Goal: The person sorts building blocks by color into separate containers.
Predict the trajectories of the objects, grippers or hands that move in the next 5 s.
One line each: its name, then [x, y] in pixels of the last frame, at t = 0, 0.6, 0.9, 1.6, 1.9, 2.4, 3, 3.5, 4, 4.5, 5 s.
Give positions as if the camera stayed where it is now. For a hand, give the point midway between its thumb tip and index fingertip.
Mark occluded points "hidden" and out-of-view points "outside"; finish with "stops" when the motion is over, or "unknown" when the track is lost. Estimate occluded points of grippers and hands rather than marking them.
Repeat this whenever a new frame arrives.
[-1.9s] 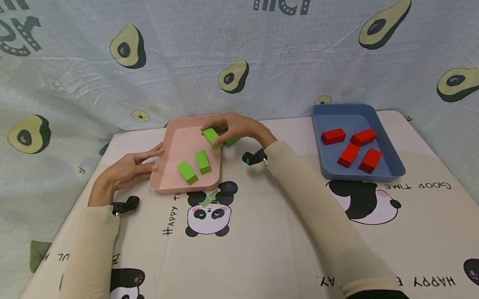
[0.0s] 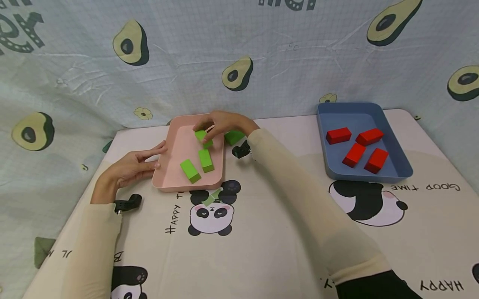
right hand: [195, 136] [209, 126] [221, 127] [227, 132] [226, 136] [229, 136] [234, 135] [233, 138] [233, 141] stops

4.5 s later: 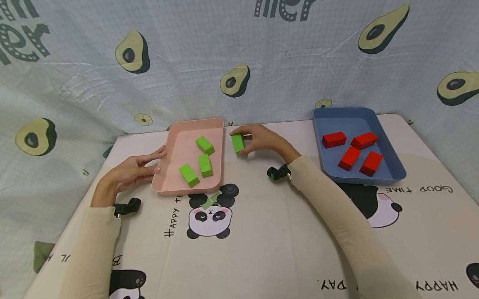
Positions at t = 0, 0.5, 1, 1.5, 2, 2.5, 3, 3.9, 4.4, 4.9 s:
green block: [239, 145] [236, 145] [236, 146] [237, 145] [237, 146] [237, 146] [234, 146] [227, 145] [222, 145] [221, 146]
right hand: [232, 145] [230, 147] [231, 148] [231, 146] [231, 147] [231, 146] [228, 146] [222, 146] [217, 145] [215, 146]

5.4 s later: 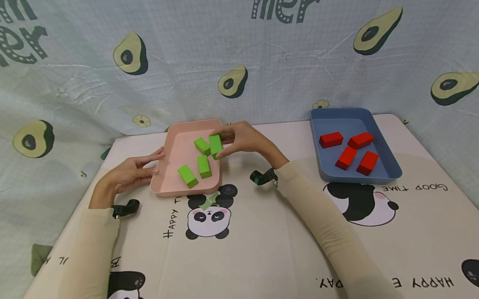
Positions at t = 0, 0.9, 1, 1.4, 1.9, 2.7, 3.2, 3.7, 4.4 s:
green block: [216, 147] [211, 147] [210, 147] [208, 146] [205, 147] [202, 148] [201, 148] [196, 146] [191, 145]
right hand: [211, 147] [206, 147] [205, 147] [203, 147] [200, 148] [197, 148] [195, 148] [190, 146] [185, 145]

